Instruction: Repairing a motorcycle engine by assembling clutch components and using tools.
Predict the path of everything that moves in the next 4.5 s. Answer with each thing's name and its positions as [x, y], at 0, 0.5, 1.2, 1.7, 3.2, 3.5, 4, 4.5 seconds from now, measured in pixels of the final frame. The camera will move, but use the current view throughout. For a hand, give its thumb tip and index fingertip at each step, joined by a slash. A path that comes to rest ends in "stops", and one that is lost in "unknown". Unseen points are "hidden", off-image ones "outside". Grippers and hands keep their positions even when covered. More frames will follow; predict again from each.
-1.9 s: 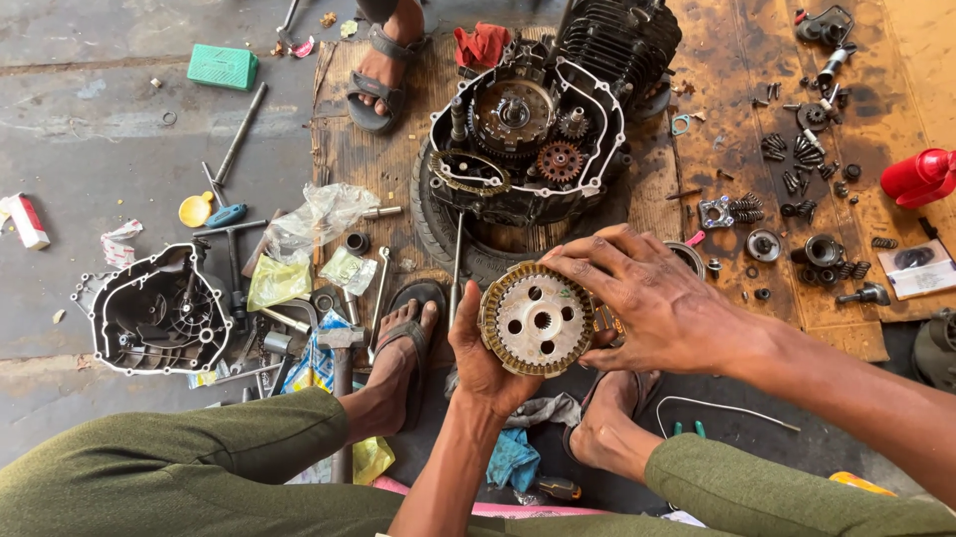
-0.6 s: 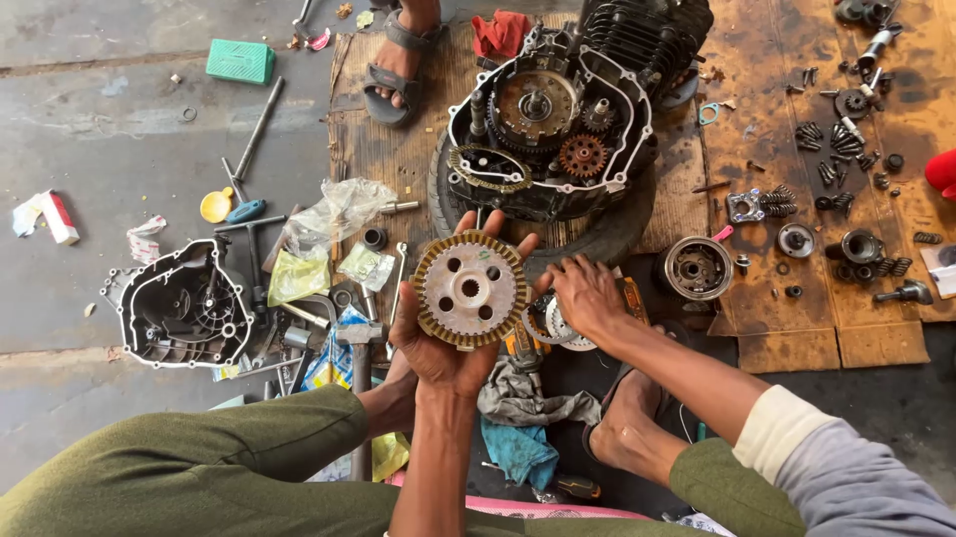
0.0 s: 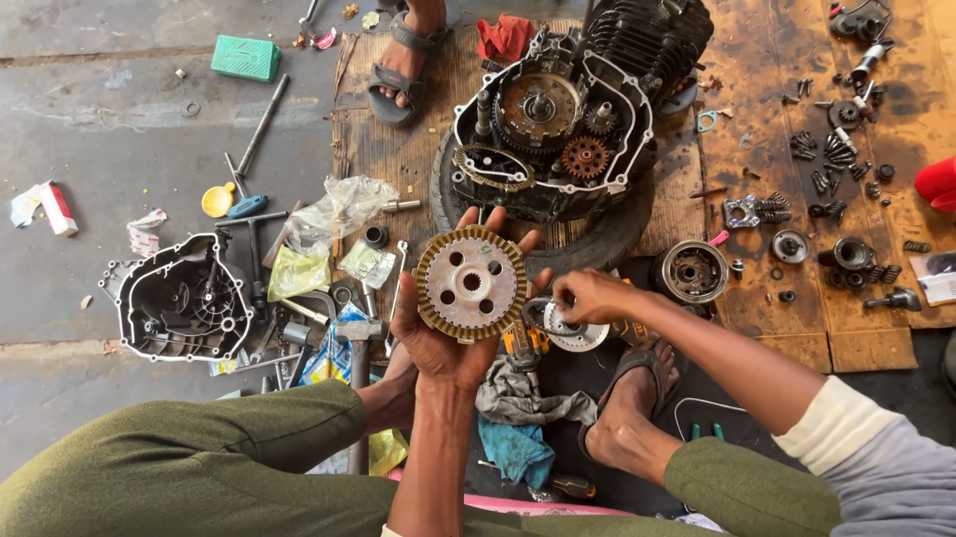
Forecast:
clutch hub with stacked plates: [471, 283] [493, 294] [549, 318] [565, 328] [440, 283] [435, 280] [467, 289] [555, 316]
steel clutch plate ring: [554, 316] [605, 245] [544, 321] [563, 331] [439, 285] [435, 281] [468, 289] [551, 318]
olive friction plate ring: [493, 166] [493, 166] [493, 166] [493, 166] [493, 166] [486, 172] [596, 233] [606, 302]
left hand: [400, 274]/[473, 211] [422, 284]/[500, 225] [477, 287]/[569, 249] [494, 295]/[565, 280] [357, 284]/[438, 212] [353, 280]/[432, 214] [393, 280]/[470, 223] [475, 283]/[596, 255]
right hand: [568, 319]/[569, 311] [630, 304]/[612, 277] [613, 377]/[569, 349] [586, 406]/[575, 261] [548, 256]/[559, 227] [472, 205]/[484, 179] [634, 184]/[629, 217] [643, 256]/[625, 284]

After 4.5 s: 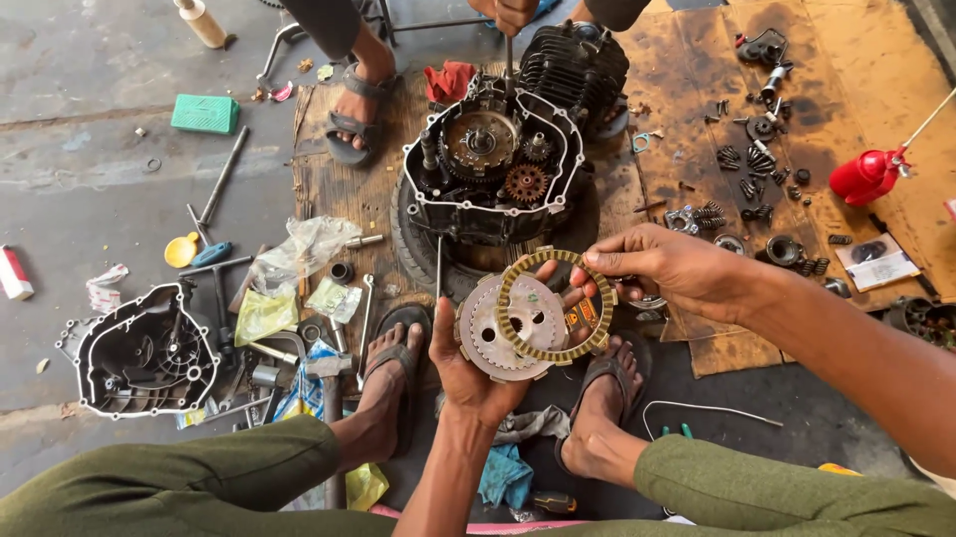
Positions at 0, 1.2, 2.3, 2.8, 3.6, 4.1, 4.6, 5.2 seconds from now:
clutch hub with stacked plates: [512, 324] [513, 327] [522, 328] [525, 327] [469, 308] [444, 300] [452, 312] [498, 326]
olive friction plate ring: [554, 304] [515, 330] [516, 328] [519, 327] [466, 308] [439, 300] [446, 315] [494, 329]
silver clutch pressure plate: [532, 334] [532, 334] [532, 334] [532, 334] [532, 334] [532, 334] [529, 354] [529, 305]
left hand: [433, 297]/[546, 265] [433, 301]/[523, 259] [451, 300]/[532, 264] [456, 300]/[533, 263] [391, 295]/[477, 239] [364, 293]/[446, 233] [367, 303]/[460, 240] [428, 303]/[502, 263]
right hand: [588, 262]/[577, 290] [586, 389]/[563, 363] [561, 374]/[541, 268] [569, 385]/[534, 267] [572, 305]/[574, 283] [549, 348]/[506, 332] [555, 364]/[512, 334] [547, 343]/[541, 225]

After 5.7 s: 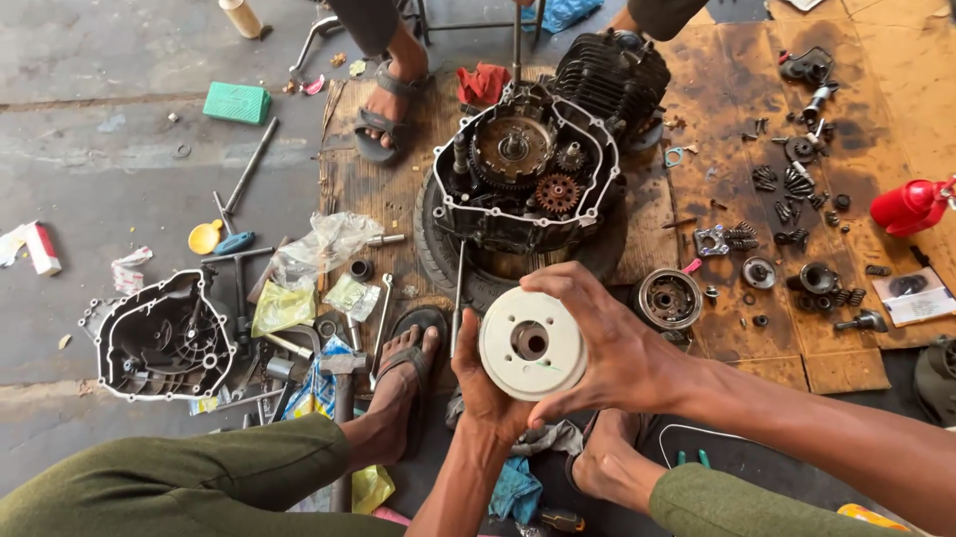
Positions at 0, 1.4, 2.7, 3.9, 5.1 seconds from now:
clutch hub with stacked plates: [530, 343] [526, 340] [524, 342] [436, 266] [474, 278]
silver clutch pressure plate: [532, 343] [532, 344] [525, 341] [447, 261] [497, 273]
left hand: [463, 314]/[533, 299] [459, 311]/[538, 290] [464, 323]/[534, 275] [394, 280]/[415, 254] [423, 287]/[446, 273]
right hand: [539, 432]/[527, 289] [545, 416]/[528, 286] [566, 330]/[564, 301] [558, 393]/[545, 364] [488, 426]/[488, 428]

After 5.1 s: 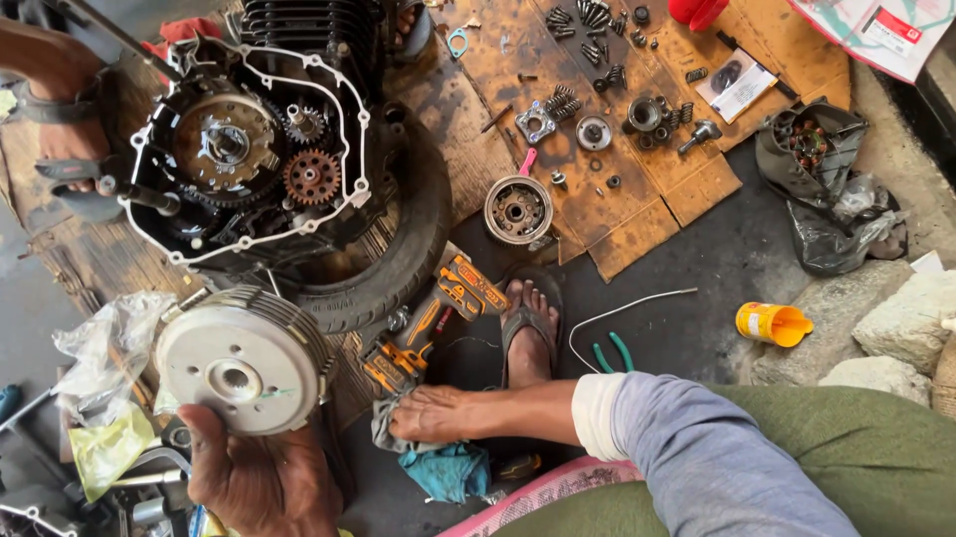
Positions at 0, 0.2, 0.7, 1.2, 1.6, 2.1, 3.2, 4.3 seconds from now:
clutch hub with stacked plates: [251, 351] [262, 345] [271, 340] [293, 345] [297, 345] [286, 352] [228, 356] [237, 326]
silver clutch pressure plate: [236, 373] [250, 367] [262, 356] [289, 355] [292, 353] [281, 360] [217, 365] [233, 330]
small metal washer: hidden hidden hidden hidden hidden hidden [460, 152] [237, 148]
left hand: [177, 418]/[210, 368] [190, 407]/[221, 359] [198, 398]/[226, 344] [233, 395]/[252, 350] [235, 395]/[259, 350] [227, 402]/[246, 360] [169, 415]/[193, 363] [199, 379]/[207, 338]
right hand: [411, 420]/[413, 419] [417, 443]/[417, 432] [424, 418]/[419, 413] [557, 211]/[527, 204] [550, 218]/[538, 214] [565, 219]/[533, 217] [467, 163]/[465, 152] [247, 141]/[228, 131]

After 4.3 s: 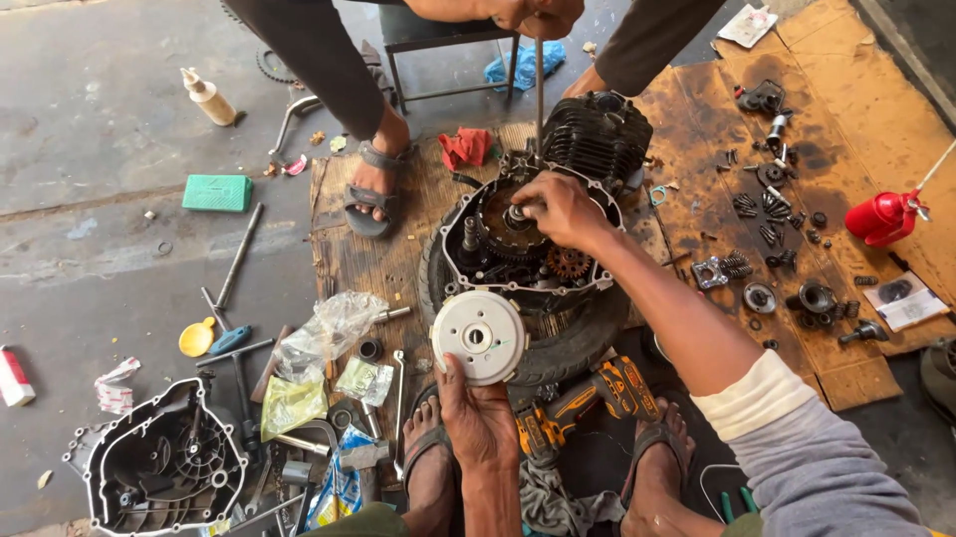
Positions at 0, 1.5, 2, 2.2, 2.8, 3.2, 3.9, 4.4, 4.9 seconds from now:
clutch hub with stacked plates: [481, 336] [487, 339] [486, 338] [489, 340] [515, 350] [612, 421] [636, 464] [640, 463] outside
silver clutch pressure plate: [476, 337] [484, 340] [483, 339] [486, 342] [513, 350] [610, 424] [628, 478] [634, 473] outside
left hand: [445, 363]/[450, 336] [452, 361]/[454, 331] [452, 359]/[453, 330] [454, 359]/[457, 334] [487, 365]/[483, 334] [584, 413]/[585, 384] [619, 466]/[621, 423] [643, 451]/[620, 412] outside/[677, 531]
right hand: [526, 213]/[515, 202] [527, 230]/[507, 213] [525, 237]/[538, 210] [531, 226]/[513, 203] [571, 278]/[566, 270] [655, 407]/[616, 376] [649, 445]/[627, 448] [656, 452]/[629, 429] outside/[642, 530]

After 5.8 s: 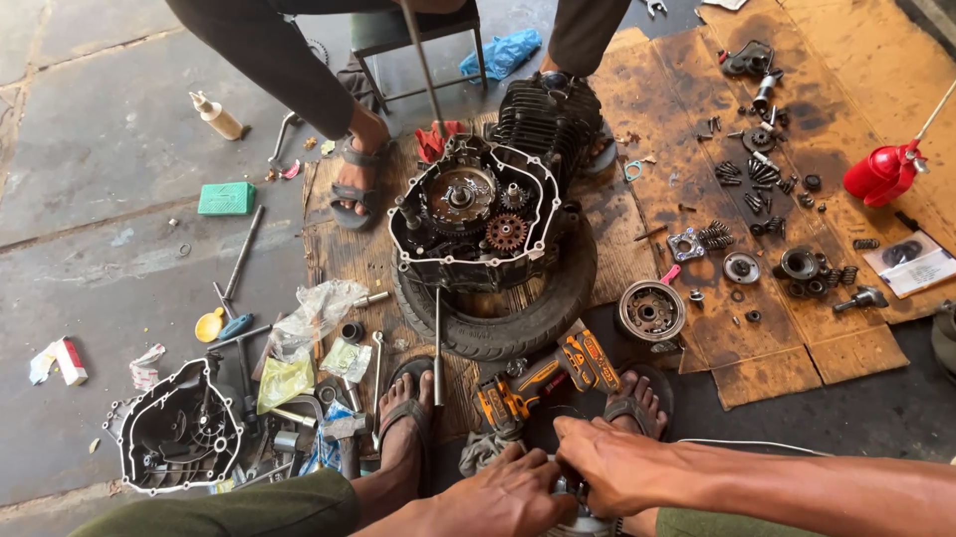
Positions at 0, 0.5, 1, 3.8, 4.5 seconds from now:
clutch hub with stacked plates: [580, 510] [591, 395] [564, 337] hidden [490, 175]
silver clutch pressure plate: [583, 519] [591, 400] [564, 337] hidden [491, 179]
left hand: [549, 518]/[564, 508] [578, 410]/[555, 397] [564, 356]/[550, 357] unknown
right hand: [586, 495]/[568, 466] [613, 394]/[585, 358] [604, 352]/[605, 334] [633, 189]/[604, 178] [504, 161]/[498, 145]

